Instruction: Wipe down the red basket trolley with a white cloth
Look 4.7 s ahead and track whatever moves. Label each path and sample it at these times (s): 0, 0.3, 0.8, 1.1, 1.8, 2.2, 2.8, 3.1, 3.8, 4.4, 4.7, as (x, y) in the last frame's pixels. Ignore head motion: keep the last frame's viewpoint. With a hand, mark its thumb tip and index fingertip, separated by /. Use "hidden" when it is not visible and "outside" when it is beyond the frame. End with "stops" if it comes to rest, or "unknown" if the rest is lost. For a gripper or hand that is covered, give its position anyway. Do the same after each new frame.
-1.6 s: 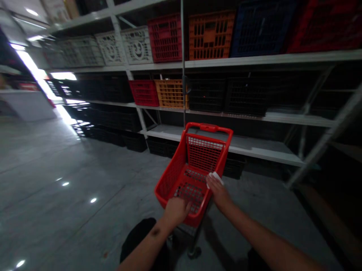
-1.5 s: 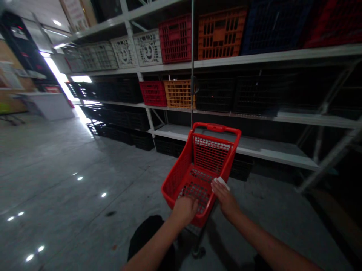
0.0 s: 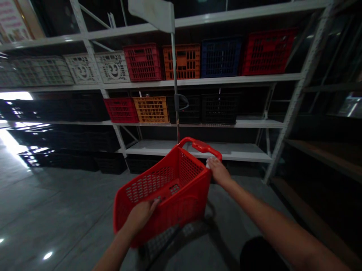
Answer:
red basket trolley: (167, 194) (166, 192) (164, 193) (162, 192) (161, 194) (161, 197) (164, 196) (166, 193) (168, 192) (173, 190) (173, 190)
white cloth: (209, 162) (218, 163) (216, 164) (208, 172) (201, 180) (213, 180) (201, 189) (192, 199) (196, 178) (196, 185) (217, 162)
left hand: (156, 201)/(152, 210) (182, 187)/(176, 191) (175, 192)/(170, 195) (171, 194)/(166, 197) (169, 198)/(165, 200) (173, 195)/(172, 192) (190, 194)/(191, 199) (184, 195)/(186, 198) (175, 199)/(178, 202) (161, 198)/(166, 200) (163, 196)/(166, 198)
right hand: (212, 167)/(206, 162) (212, 172)/(206, 164) (217, 165)/(212, 158) (206, 185)/(198, 176) (212, 184)/(204, 175) (218, 186)/(208, 180) (201, 189)/(206, 193) (191, 201)/(195, 204) (197, 191)/(198, 191) (203, 195)/(194, 188) (220, 164)/(216, 155)

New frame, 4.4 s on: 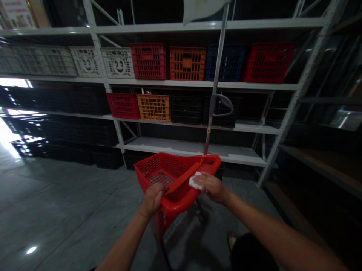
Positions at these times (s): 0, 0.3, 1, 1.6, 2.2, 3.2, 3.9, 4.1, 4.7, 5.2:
red basket trolley: (173, 184) (174, 184) (174, 183) (174, 181) (178, 178) (177, 179) (173, 181) (173, 181) (172, 181) (168, 181)
white cloth: (196, 181) (216, 160) (205, 163) (175, 183) (194, 177) (195, 162) (205, 168) (207, 165) (195, 181) (207, 168)
left hand: (162, 191)/(166, 194) (164, 189)/(167, 191) (190, 196)/(181, 201) (172, 189)/(169, 195) (169, 185)/(166, 191) (170, 182)/(163, 185) (161, 178)/(153, 187) (160, 177)/(153, 186) (166, 176)/(156, 184) (152, 178)/(146, 180)
right hand: (202, 190)/(193, 183) (219, 162)/(215, 154) (205, 162)/(202, 164) (173, 184)/(175, 189) (190, 187)/(187, 176) (195, 162)/(196, 169) (210, 162)/(202, 162) (212, 165)/(206, 162) (190, 193)/(185, 183) (209, 164)/(204, 161)

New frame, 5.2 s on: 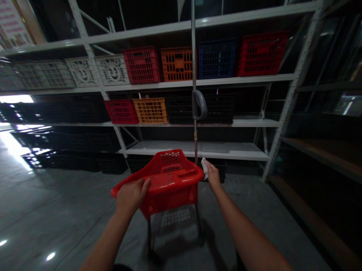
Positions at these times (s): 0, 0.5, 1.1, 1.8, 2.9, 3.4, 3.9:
red basket trolley: (166, 183) (154, 185) (157, 182) (174, 178) (178, 178) (177, 179) (178, 182)
white cloth: (204, 167) (193, 197) (189, 184) (179, 174) (177, 131) (179, 176) (182, 171)
left hand: (148, 181)/(143, 184) (184, 189)/(183, 187) (172, 191)/(173, 194) (166, 183)/(166, 189) (165, 181)/(167, 186) (162, 180)/(162, 188) (153, 182)/(154, 184)
right hand: (206, 163)/(201, 160) (198, 190)/(191, 186) (194, 183)/(187, 181) (186, 162)/(180, 170) (177, 141)/(167, 133) (183, 185)/(172, 180) (185, 172)/(181, 167)

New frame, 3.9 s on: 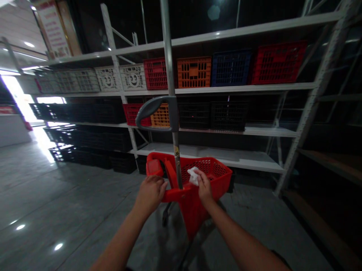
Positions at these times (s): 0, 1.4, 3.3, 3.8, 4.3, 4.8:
red basket trolley: (190, 187) (191, 190) (198, 196) (199, 196) (198, 195) (191, 193)
white cloth: (194, 176) (181, 187) hidden (186, 198) (173, 191) (243, 197)
left hand: (167, 184)/(167, 186) (157, 190)/(156, 196) (153, 191)/(153, 197) (153, 186)/(153, 192) (154, 183)/(152, 188) (151, 181)/(149, 186)
right hand: (197, 177)/(193, 172) (183, 188)/(180, 191) unknown

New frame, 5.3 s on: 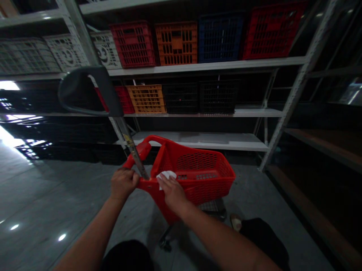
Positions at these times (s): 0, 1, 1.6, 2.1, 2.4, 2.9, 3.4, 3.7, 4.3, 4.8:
white cloth: (166, 178) (193, 207) (191, 232) (195, 234) (193, 234) (184, 219) (184, 207) (184, 216) (174, 217) (182, 176)
left hand: (136, 173)/(134, 179) (174, 210)/(169, 193) (192, 232)/(190, 225) (195, 237)/(197, 230) (192, 236)/(194, 227) (184, 213)/(184, 211) (181, 213)/(178, 206) (181, 212)/(178, 200) (169, 215)/(172, 211) (138, 188)/(142, 182)
right hand: (167, 189)/(159, 178) (202, 199)/(199, 191) (191, 163)/(193, 164) (177, 151)/(178, 151) (178, 151)/(180, 151) (181, 162)/(180, 165) (187, 195)/(190, 198) (183, 205)/(185, 207) (183, 202)/(182, 198) (182, 183)/(180, 172)

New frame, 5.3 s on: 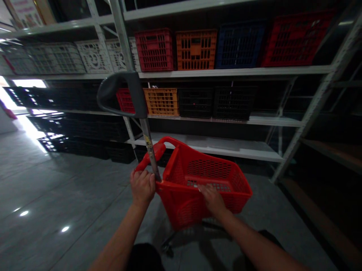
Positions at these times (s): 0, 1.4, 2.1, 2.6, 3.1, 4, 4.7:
red basket trolley: (198, 183) (197, 183) (197, 183) (195, 182) (196, 181) (190, 175) (185, 174)
white cloth: (198, 187) (206, 197) (201, 195) (181, 187) (170, 179) (198, 187) (216, 197)
left hand: (154, 175)/(153, 179) (155, 175)/(155, 179) (153, 173)/(154, 178) (152, 173)/(152, 178) (157, 172)/(156, 176) (194, 182)/(194, 178) (203, 185)/(199, 185)
right hand: (205, 194)/(195, 186) (203, 191)/(204, 192) (201, 192)/(195, 186) (186, 190)/(178, 184) (174, 181)/(168, 177) (201, 186)/(196, 183) (221, 206)/(213, 197)

